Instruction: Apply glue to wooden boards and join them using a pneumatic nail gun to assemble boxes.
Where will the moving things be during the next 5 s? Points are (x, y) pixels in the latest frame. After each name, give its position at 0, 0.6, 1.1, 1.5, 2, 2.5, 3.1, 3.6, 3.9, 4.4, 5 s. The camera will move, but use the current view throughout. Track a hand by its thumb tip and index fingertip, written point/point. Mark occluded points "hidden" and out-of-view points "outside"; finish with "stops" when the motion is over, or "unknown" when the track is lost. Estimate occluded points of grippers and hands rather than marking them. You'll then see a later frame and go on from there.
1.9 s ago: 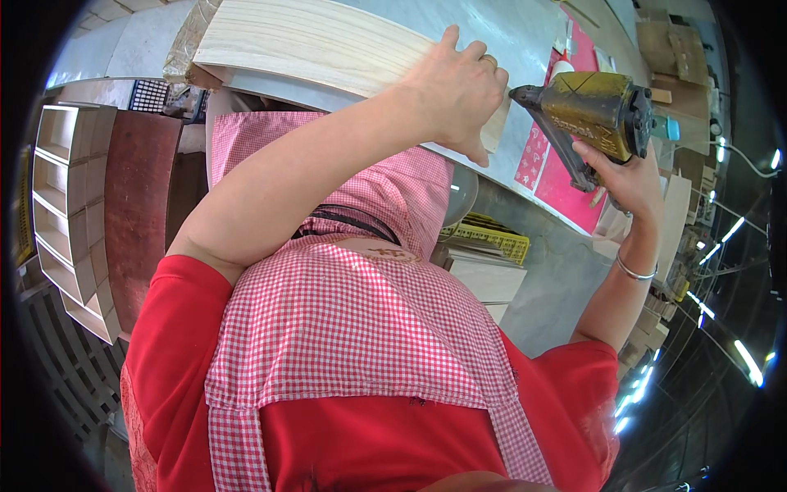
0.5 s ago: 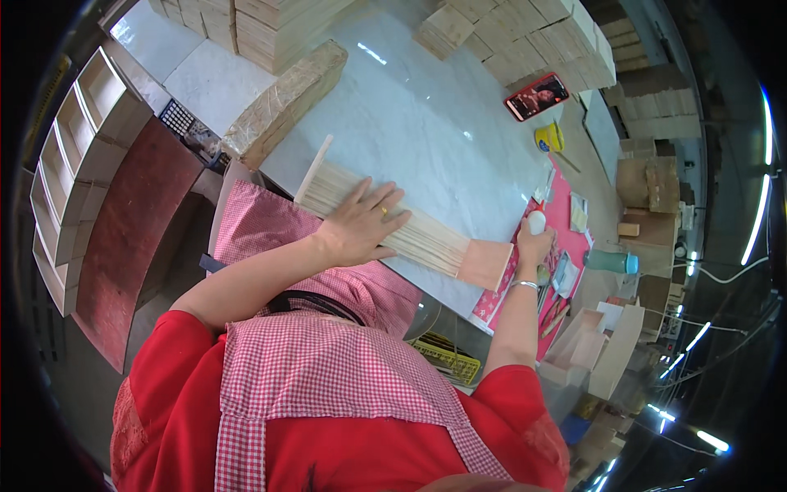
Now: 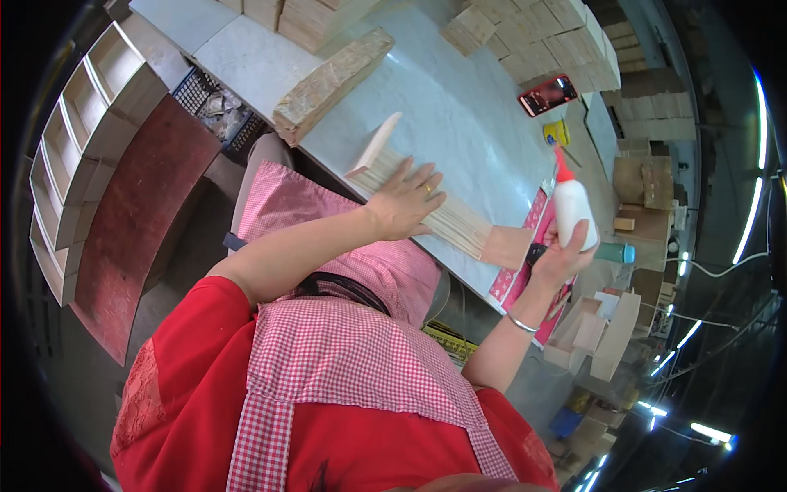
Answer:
white glue bottle with red nozzle: (573, 209) (442, 186) (442, 190) (451, 167) (454, 167) (558, 263) (556, 310) (557, 300) (566, 279) (555, 303) (546, 210)
wooden box frame with two end pieces: (440, 214) (439, 214) (440, 219) (446, 215) (445, 216) (414, 201) (393, 179) (388, 180) (388, 181) (388, 182) (406, 191)
left hand: (427, 230)/(440, 192) (428, 226)/(434, 185) (426, 229)/(434, 186) (427, 230)/(435, 189) (426, 231)/(435, 189) (403, 218)/(419, 176) (387, 199)/(408, 153) (383, 201)/(406, 156) (383, 202)/(406, 156) (384, 203)/(407, 157) (392, 217)/(412, 174)
right hand: (585, 222)/(584, 216) (485, 199)/(507, 174) (482, 200)/(502, 178) (489, 174)/(508, 162) (490, 173)/(507, 162) (561, 272)/(561, 258) (556, 313)/(559, 299) (551, 297)/(560, 289) (558, 275)/(567, 271) (551, 303)/(560, 295) (533, 202)/(537, 217)

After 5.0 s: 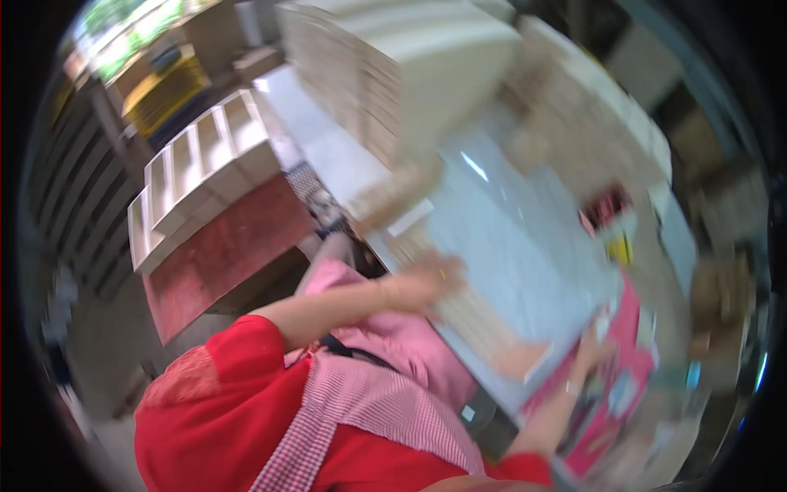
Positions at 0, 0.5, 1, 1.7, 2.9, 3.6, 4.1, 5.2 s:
wooden box frame with two end pieces: (461, 301) (471, 301) (471, 301) (471, 301) (471, 301) (474, 328) stops
long pale wooden board: hidden outside outside (401, 140) (432, 290) (471, 286) (463, 276) (463, 279)
left hand: (438, 320)/(461, 283) (363, 5)/outside outside (299, 145)/(320, 129) (452, 364)/(508, 320) (486, 354)/(537, 316) (486, 352)/(535, 317) (482, 352)/(530, 314)
right hand: (594, 321)/(598, 337) (609, 340)/(616, 344) (610, 350)/(621, 350) (585, 295)/(576, 271) (494, 381)/(540, 363) (471, 351)/(521, 318) stops

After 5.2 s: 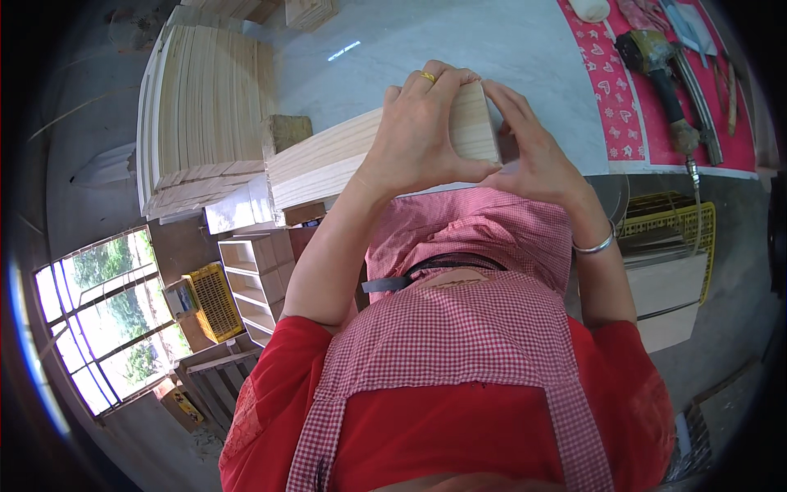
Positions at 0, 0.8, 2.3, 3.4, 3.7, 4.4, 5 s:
wooden box frame with two end pieces: (502, 135) hidden hidden hidden (434, 165) (382, 179) (386, 162)
long pale wooden board: (373, 148) (371, 143) (371, 139) (364, 141) (381, 132) (377, 137) (372, 127)
left hand: (484, 165)/(470, 79) (486, 163)/(471, 77) (486, 157)/(472, 71) (481, 156)/(471, 83) (503, 145)/(486, 65) (503, 147)/(489, 70) (512, 147)/(493, 65)
right hand: (485, 175)/(486, 86) (468, 193)/(495, 92) (496, 166)/(505, 145) (466, 197)/(504, 120) (500, 225)/(528, 154) (665, 100)/(682, 72) (656, 129)/(669, 101)

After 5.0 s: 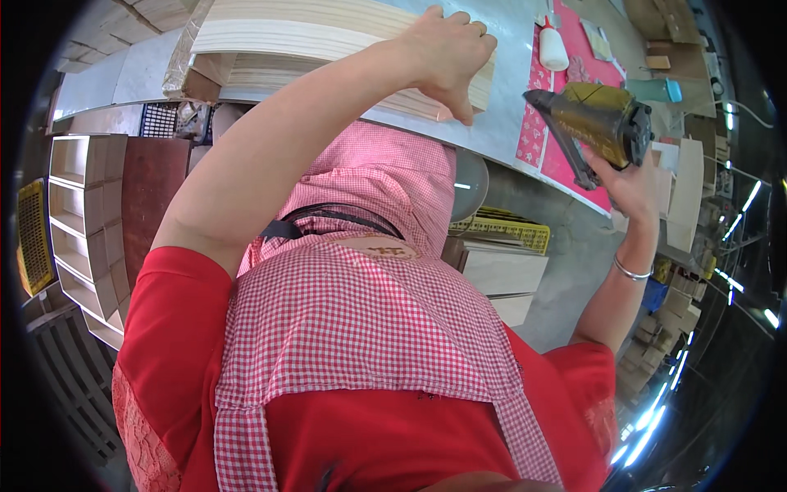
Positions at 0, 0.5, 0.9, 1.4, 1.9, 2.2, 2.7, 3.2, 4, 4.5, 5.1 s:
yellow and black pneumatic nail gun: (592, 125) (573, 125) (569, 120) (582, 78) (573, 71) (580, 74) (622, 166) (618, 130) (625, 127) (613, 145) (610, 147)
wooden box frame with two end pieces: (307, 76) (299, 77) (303, 74) (312, 80) (312, 81) (321, 86) (383, 94) (388, 94) (374, 96) (371, 107) (365, 113)
long pale wooden board: (344, 30) (338, 31) (340, 31) (345, 33) (343, 35) (341, 34) (379, 45) (421, 51) (413, 56) (411, 63) (411, 63)
left hand: (458, 112)/(481, 49) (460, 97)/(470, 37) (463, 109)/(473, 49) (464, 113)/(468, 47) (463, 115)/(467, 50) (466, 121)/(480, 66) (381, 106)/(366, 75) (357, 155)/(350, 89) (375, 115)/(376, 19) (374, 118)/(377, 21) (378, 110)/(380, 19)
right hand: (582, 149)/(594, 138) (567, 155)/(579, 122) (562, 152)/(573, 121) (573, 101)/(579, 80) (568, 91)/(571, 69) (575, 100)/(585, 80) (610, 187)/(624, 166) (602, 166)/(618, 141) (613, 132)/(630, 145) (605, 151)/(616, 163) (603, 153)/(613, 163)

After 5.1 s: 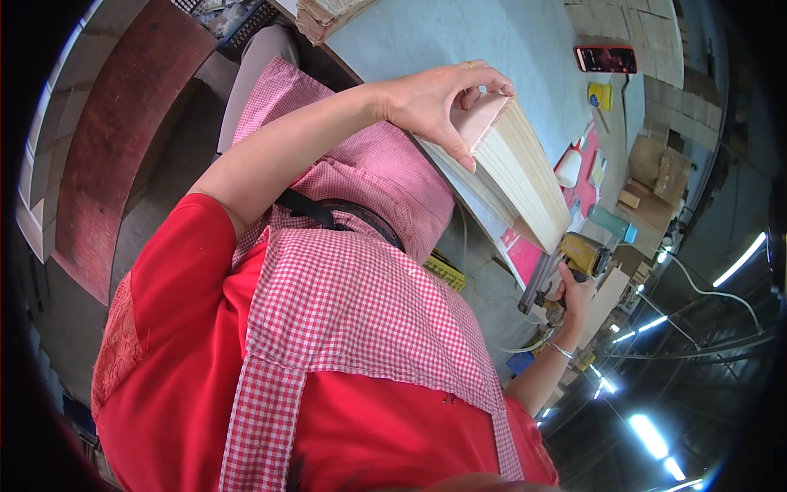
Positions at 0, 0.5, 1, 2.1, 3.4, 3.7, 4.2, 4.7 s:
yellow and black pneumatic nail gun: (569, 263) (601, 248) (608, 169) (590, 202) (589, 248) (533, 228) stops
wooden box frame with two end pieces: (478, 189) (473, 193) (473, 190) (492, 189) (463, 125) (434, 82) (480, 107) (480, 107)
long pale wooden board: (525, 172) (520, 177) (520, 179) (539, 166) (500, 107) (464, 59) (504, 87) (504, 87)
left hand: (461, 171)/(509, 95) (458, 171)/(508, 104) (460, 175)/(511, 106) (463, 135)/(495, 89) (428, 42)/(423, 30) outside (477, 231)/(482, 234) (466, 219)/(486, 235)
right hand: (561, 264)/(563, 273) (593, 250)/(597, 255) (583, 193)/(597, 179) (561, 227)/(581, 200) (565, 258)/(587, 252) (516, 236)/(538, 234) (521, 225)/(540, 229) (420, 309)/(422, 305)

